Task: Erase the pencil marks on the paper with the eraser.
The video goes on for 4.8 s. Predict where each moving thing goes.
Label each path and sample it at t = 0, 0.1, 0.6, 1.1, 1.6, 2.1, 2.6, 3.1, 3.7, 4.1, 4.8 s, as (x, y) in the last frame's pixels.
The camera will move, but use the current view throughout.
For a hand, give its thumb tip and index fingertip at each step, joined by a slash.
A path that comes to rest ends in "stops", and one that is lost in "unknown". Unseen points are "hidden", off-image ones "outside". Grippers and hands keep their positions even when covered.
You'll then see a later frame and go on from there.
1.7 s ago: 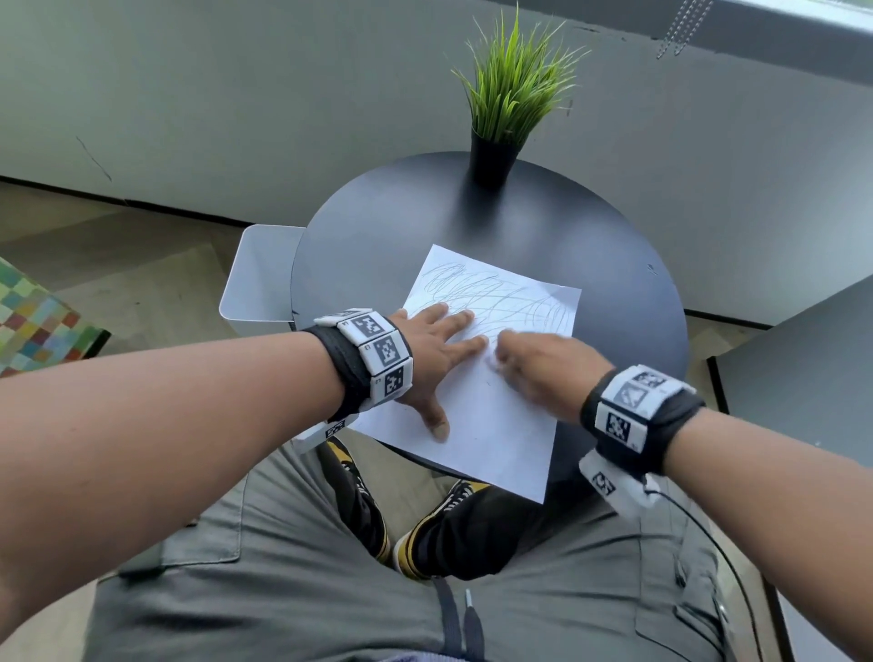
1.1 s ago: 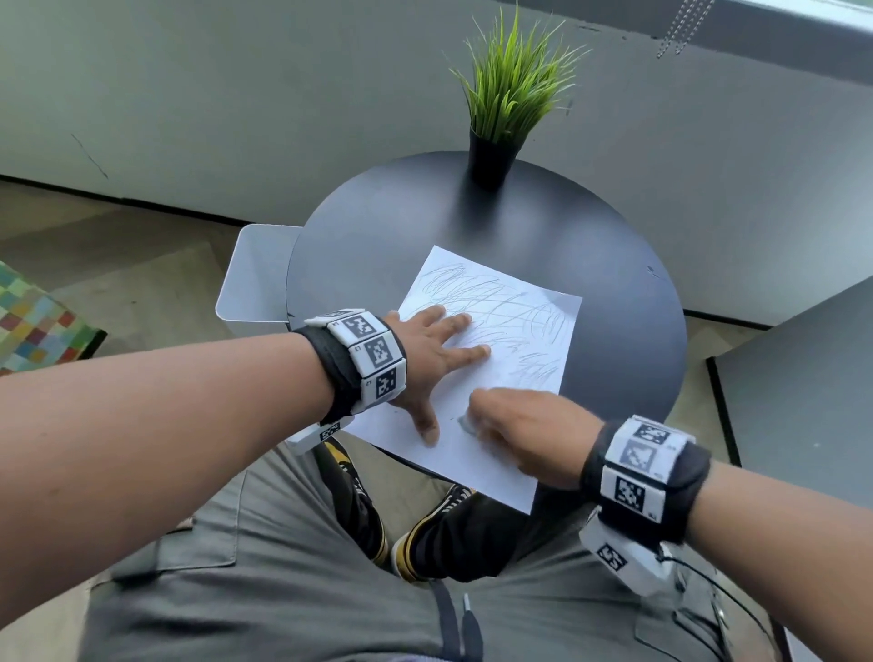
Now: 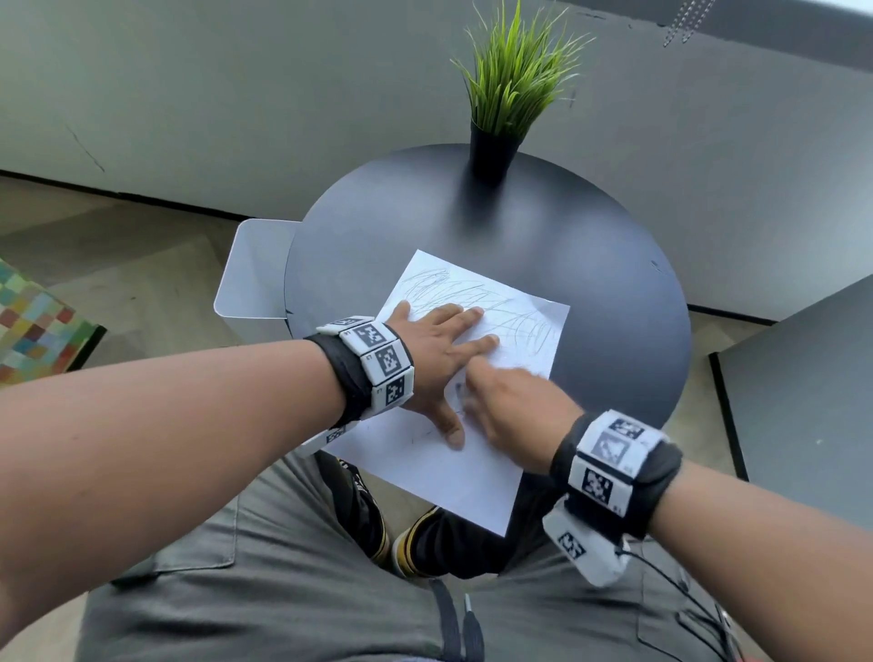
small white eraser: (462, 394) (481, 376) (501, 361) (501, 374) (528, 356) (516, 374) (503, 394) (514, 384) (528, 373) hidden hidden
left hand: (462, 444)/(491, 331) (463, 444)/(490, 331) (464, 442)/(491, 329) (458, 443)/(495, 335) (460, 443)/(499, 340) (464, 456)/(500, 339) (465, 454)/(504, 339) (467, 458)/(511, 348) stops
right hand: (467, 401)/(479, 386) (482, 380)/(493, 370) (504, 363)/(515, 356) (500, 376)/(513, 375) (532, 355)/(548, 359) (517, 405)/(521, 398) (506, 392)/(521, 395) (495, 423)/(507, 421) (533, 375)/(546, 376) (504, 421)/(517, 418) (512, 447)/(521, 443)

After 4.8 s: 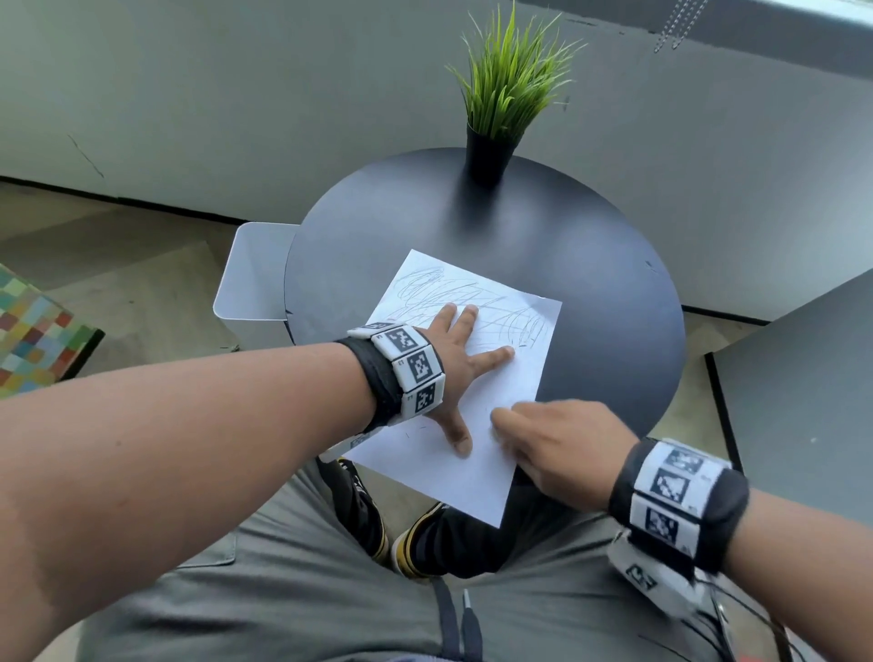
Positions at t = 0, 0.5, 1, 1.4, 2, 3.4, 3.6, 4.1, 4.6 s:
white paper sheet with pencil scribbles: (452, 382) (455, 374) (450, 382) (451, 383) (448, 385) (476, 401) (476, 402) (479, 401) (467, 390)
small white eraser: hidden hidden hidden hidden hidden hidden hidden (510, 411) (529, 399)
left hand: (468, 453)/(510, 342) (481, 460)/(507, 343) (490, 449)/(506, 343) (489, 450)/(509, 335) (489, 452)/(508, 338) (444, 456)/(476, 341) (447, 456)/(482, 345) (451, 457)/(488, 349) (436, 433)/(485, 342)
right hand: (509, 443)/(518, 439) (529, 379)/(544, 382) (508, 427)/(524, 427) (510, 436)/(516, 429) (513, 395)/(523, 392) (497, 420)/(507, 419) (508, 415)/(517, 414) (518, 414)/(530, 416) (530, 398)/(547, 401)

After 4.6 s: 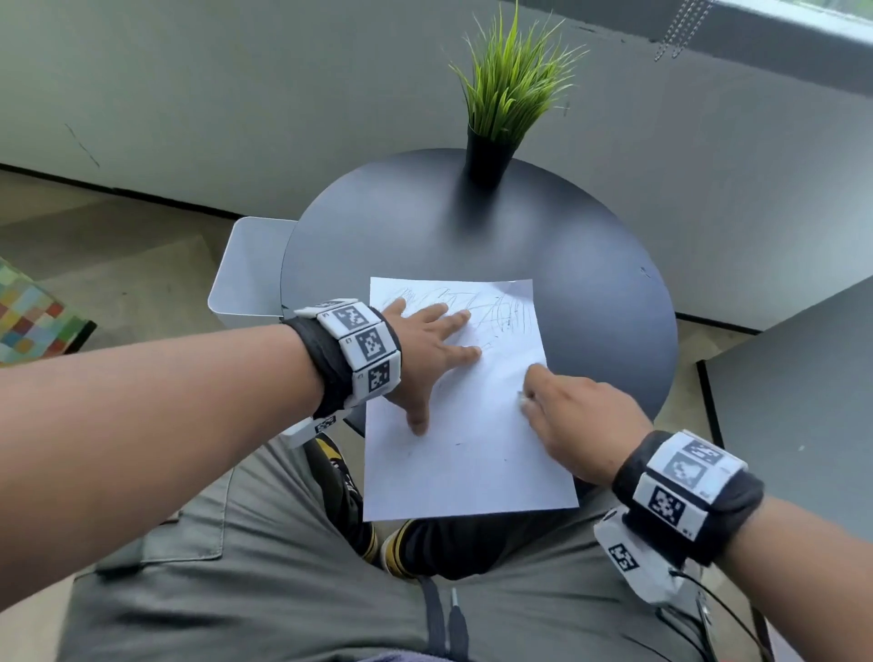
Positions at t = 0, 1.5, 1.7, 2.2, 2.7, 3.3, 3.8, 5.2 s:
white paper sheet with pencil scribbles: (461, 390) (460, 393) (460, 392) (460, 395) (472, 395) (476, 392) stops
small white eraser: (522, 401) hidden hidden (536, 382) (487, 371) hidden hidden hidden
left hand: (428, 433)/(480, 343) (489, 460)/(513, 342) (491, 460)/(513, 342) (470, 453)/(489, 338) (442, 448)/(463, 334) (442, 450)/(464, 334) (445, 446)/(468, 331) (429, 451)/(447, 334)
right hand: (524, 400)/(540, 403) (536, 381)/(550, 382) (522, 402)/(537, 402) (539, 379)/(555, 385) (496, 374)/(506, 375) (474, 422)/(467, 411) (488, 384)/(480, 372) (445, 445)/(453, 436)

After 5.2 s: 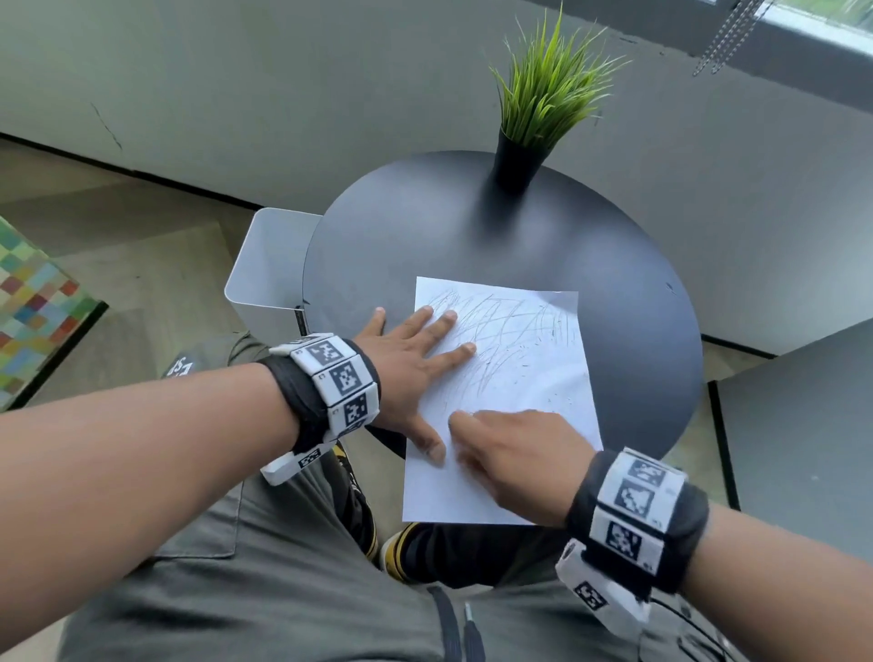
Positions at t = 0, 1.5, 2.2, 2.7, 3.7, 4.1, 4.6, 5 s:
white paper sheet with pencil scribbles: (502, 400) (506, 398) (506, 398) (524, 386) (528, 387) (528, 388) (523, 401) (524, 403)
small white eraser: hidden (492, 363) (497, 354) (487, 355) (466, 357) (474, 346) hidden hidden
left hand: (446, 457)/(469, 338) (449, 456)/(469, 338) (450, 456)/(471, 339) (446, 451)/(450, 332) (443, 459)/(451, 334) (448, 454)/(449, 337) (445, 449)/(451, 328) (448, 450)/(453, 326)
right hand: (465, 452)/(473, 443) (498, 368)/(504, 365) (503, 351)/(512, 352) (484, 398)/(493, 396) (471, 360)/(478, 357) (475, 345)/(484, 345) (448, 427)/(446, 414) (468, 357)/(468, 346)

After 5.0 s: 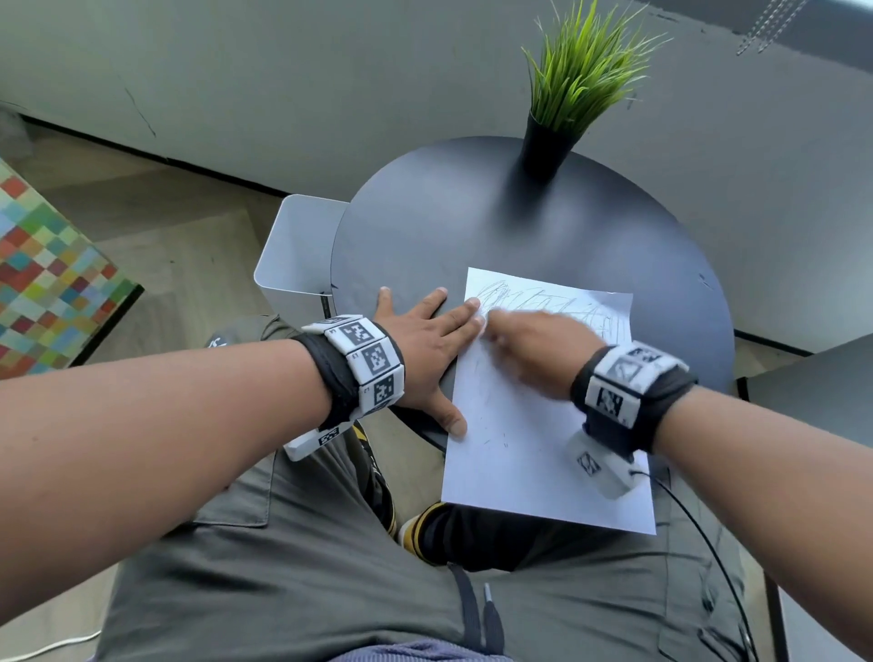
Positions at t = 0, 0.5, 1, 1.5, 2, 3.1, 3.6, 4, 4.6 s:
small white eraser: hidden hidden hidden hidden hidden (545, 333) (539, 338) (534, 343) (526, 350)
left hand: (472, 435)/(478, 314) (470, 435)/(478, 314) (469, 435)/(480, 315) (469, 434)/(482, 318) (467, 436)/(482, 319) (479, 438)/(492, 327) (478, 445)/(495, 326) (479, 442)/(506, 331) (494, 438)/(509, 329)
right hand: (494, 345)/(493, 334) (473, 396)/(462, 378) (502, 343)/(506, 335) (503, 357)/(503, 350) (482, 412)/(474, 400) (546, 327)/(555, 332) (514, 380)/(501, 366) (501, 417)/(489, 407) (526, 348)/(542, 348)

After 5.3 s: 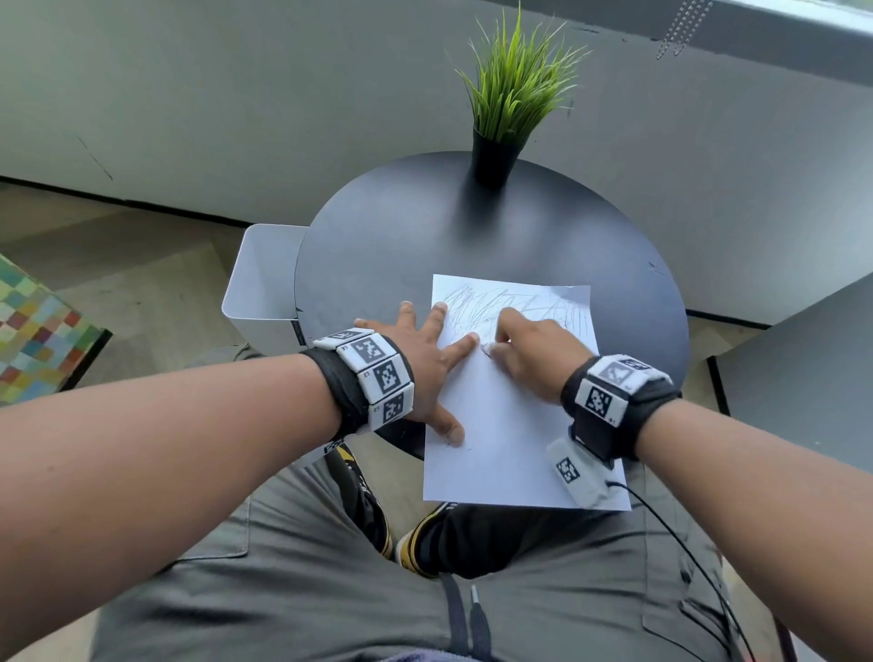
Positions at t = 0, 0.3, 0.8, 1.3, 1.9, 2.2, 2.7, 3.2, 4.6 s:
white paper sheet with pencil scribbles: (517, 386) (518, 387) (517, 386) (519, 387) (521, 407) (514, 410) (515, 409) (511, 412) (508, 412)
small white eraser: (488, 348) (485, 358) (510, 348) (533, 339) (497, 360) (495, 348) hidden hidden (554, 351)
left hand: (469, 440)/(474, 332) (468, 445)/(475, 331) (468, 443)/(475, 330) (470, 449)/(473, 338) (489, 426)/(486, 322) (481, 433)/(483, 328) (481, 434)/(484, 328) (476, 435)/(487, 329) (469, 435)/(490, 340)
right hand: (489, 346)/(501, 341) (484, 356)/(497, 350) (470, 414)/(475, 403) (534, 336)/(549, 338) (497, 357)/(506, 353) (492, 348)/(501, 343) (496, 354)/(503, 348) (477, 400)/(480, 391) (555, 350)/(572, 354)

